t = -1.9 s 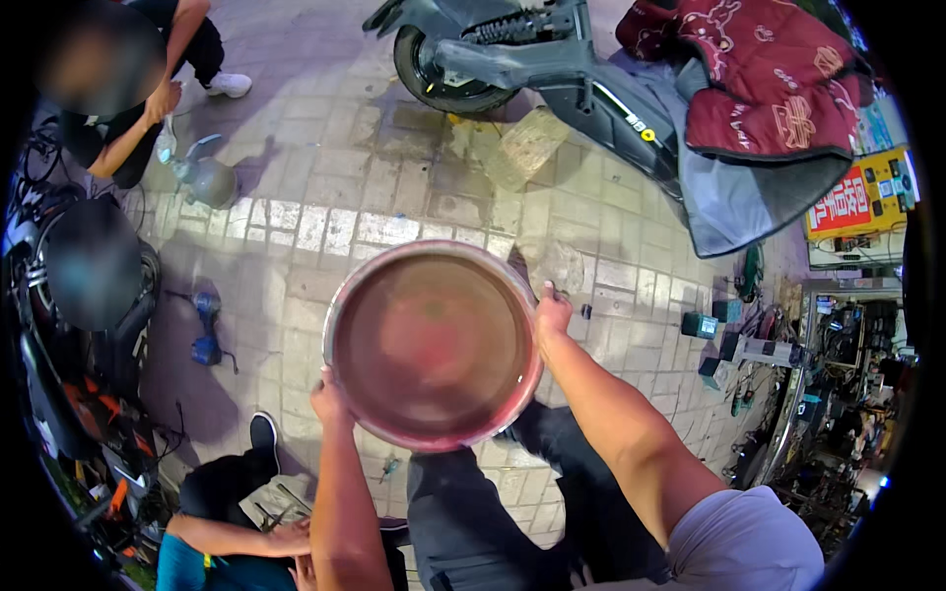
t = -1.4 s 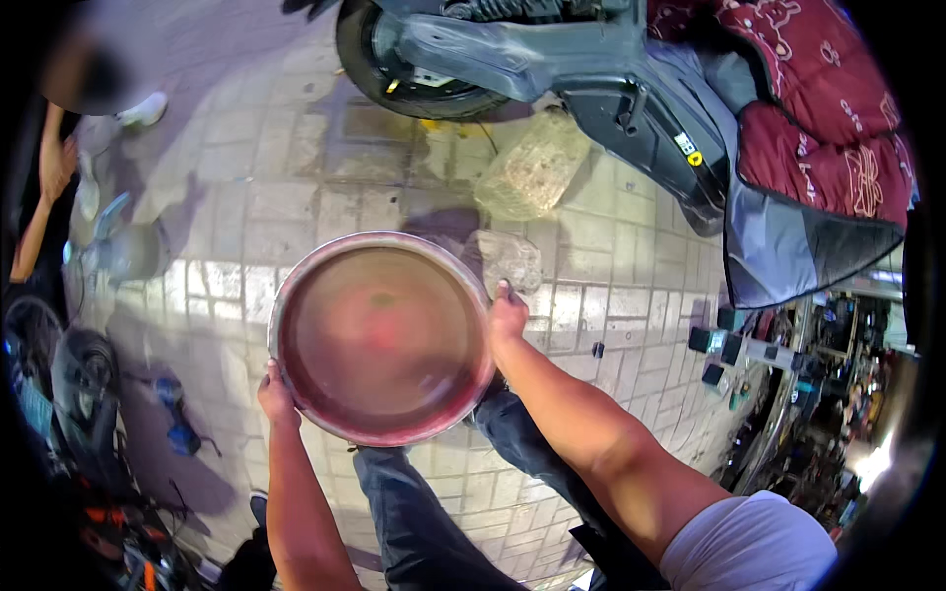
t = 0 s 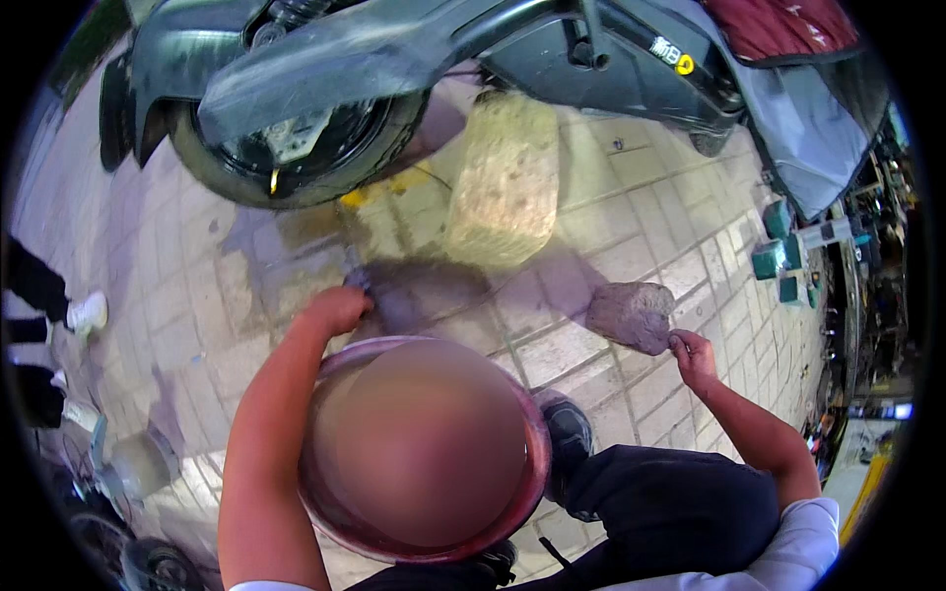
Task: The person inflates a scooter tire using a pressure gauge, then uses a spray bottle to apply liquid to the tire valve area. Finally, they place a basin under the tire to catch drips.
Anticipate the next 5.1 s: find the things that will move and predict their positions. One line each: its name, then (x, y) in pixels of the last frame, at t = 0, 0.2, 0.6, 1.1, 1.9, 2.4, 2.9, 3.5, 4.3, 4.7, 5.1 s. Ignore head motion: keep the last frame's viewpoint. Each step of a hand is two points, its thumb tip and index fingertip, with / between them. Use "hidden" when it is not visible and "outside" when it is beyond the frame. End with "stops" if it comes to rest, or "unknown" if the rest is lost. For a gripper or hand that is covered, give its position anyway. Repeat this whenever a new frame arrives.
red water basin: (423, 448) (423, 448) (423, 448) (415, 441) (417, 436) (413, 436) (415, 446) (420, 446) (392, 402) (385, 352) (380, 328)
large wooden block: (504, 180) (504, 180) (504, 180) (503, 183) (503, 180) (506, 163) (510, 194) (646, 218) stops
left hand: (357, 315)/(362, 312) (329, 312)/(329, 305) (240, 412)/(228, 399) (367, 527)/(378, 511) (373, 520)/(383, 506) (369, 521)/(382, 506) (377, 519)/(389, 503) (334, 516)/(347, 501) (285, 471)/(301, 455) (268, 410)/(285, 398) (258, 378)/(278, 374)
right hand: (676, 340)/(673, 335) (699, 340)/(694, 334) (587, 249)/(615, 183) (467, 204)/(521, 150) (460, 209)/(518, 146) (447, 202)/(514, 151) (501, 226)/(543, 162) (551, 329)/(561, 320) (492, 297)/(492, 319) (473, 244)/(473, 268) (470, 220)/(468, 243)

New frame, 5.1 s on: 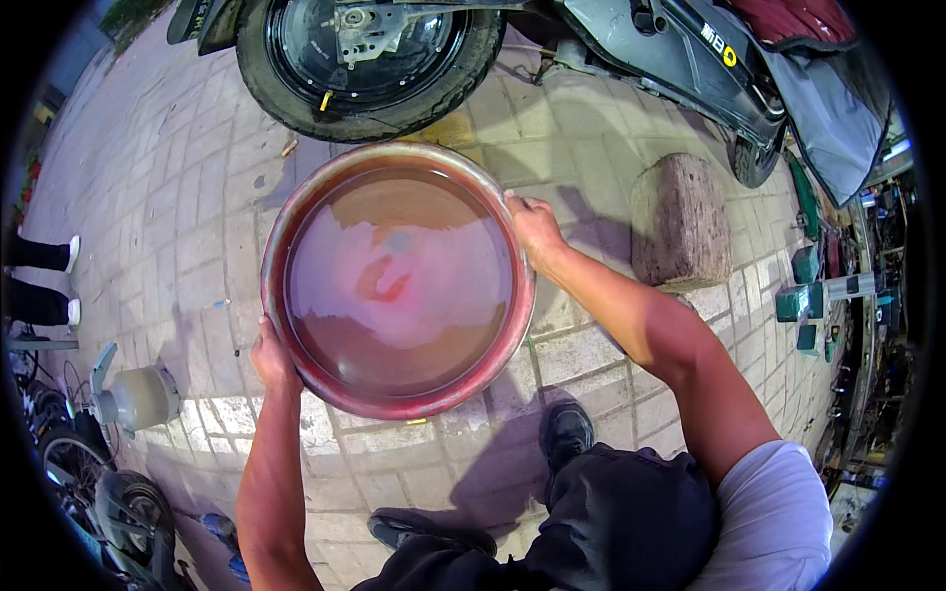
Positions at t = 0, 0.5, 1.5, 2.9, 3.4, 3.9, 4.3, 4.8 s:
red water basin: (398, 281) (396, 265) (387, 190) (408, 149) (408, 149) (408, 149) (408, 149) (384, 170)
large wooden block: (680, 222) (680, 222) (680, 222) (680, 222) (678, 208) (715, 297) (724, 296) (724, 296)
rough grey stone: hidden hidden hidden (603, 133) (576, 93) (561, 90) (561, 103) (546, 107)
left hand: (260, 317)/(281, 320) (254, 291)/(277, 299) (248, 196)/(262, 215) (569, 191)/(544, 163) (571, 151)/(527, 156) (580, 139)/(523, 139) (453, 269)/(460, 291) (319, 269)/(322, 265)
right hand: (508, 191)/(503, 215) (503, 175)/(497, 194) (489, 112)/(492, 131) (564, 194)/(591, 174) (689, 221)/(732, 199) (713, 325)/(750, 276) (533, 156)/(597, 130) (525, 139)/(582, 123)

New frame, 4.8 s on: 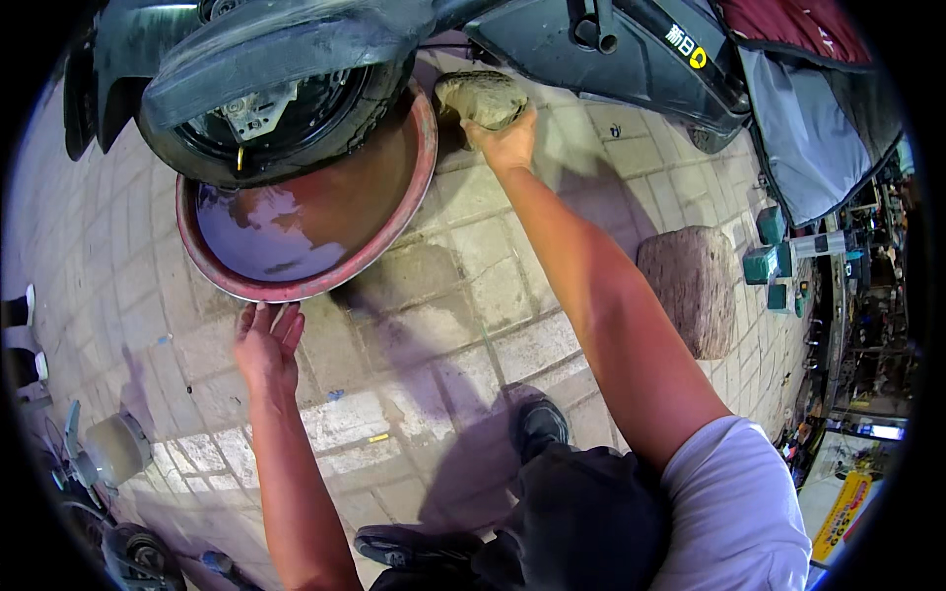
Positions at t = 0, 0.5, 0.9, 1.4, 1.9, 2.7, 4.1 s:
right hand: (464, 124)/(528, 101) (462, 118)/(517, 103) (463, 115)/(518, 100) (467, 120)/(525, 103) (466, 117)/(530, 98) (467, 127)/(512, 104) (398, 99)/(390, 80)

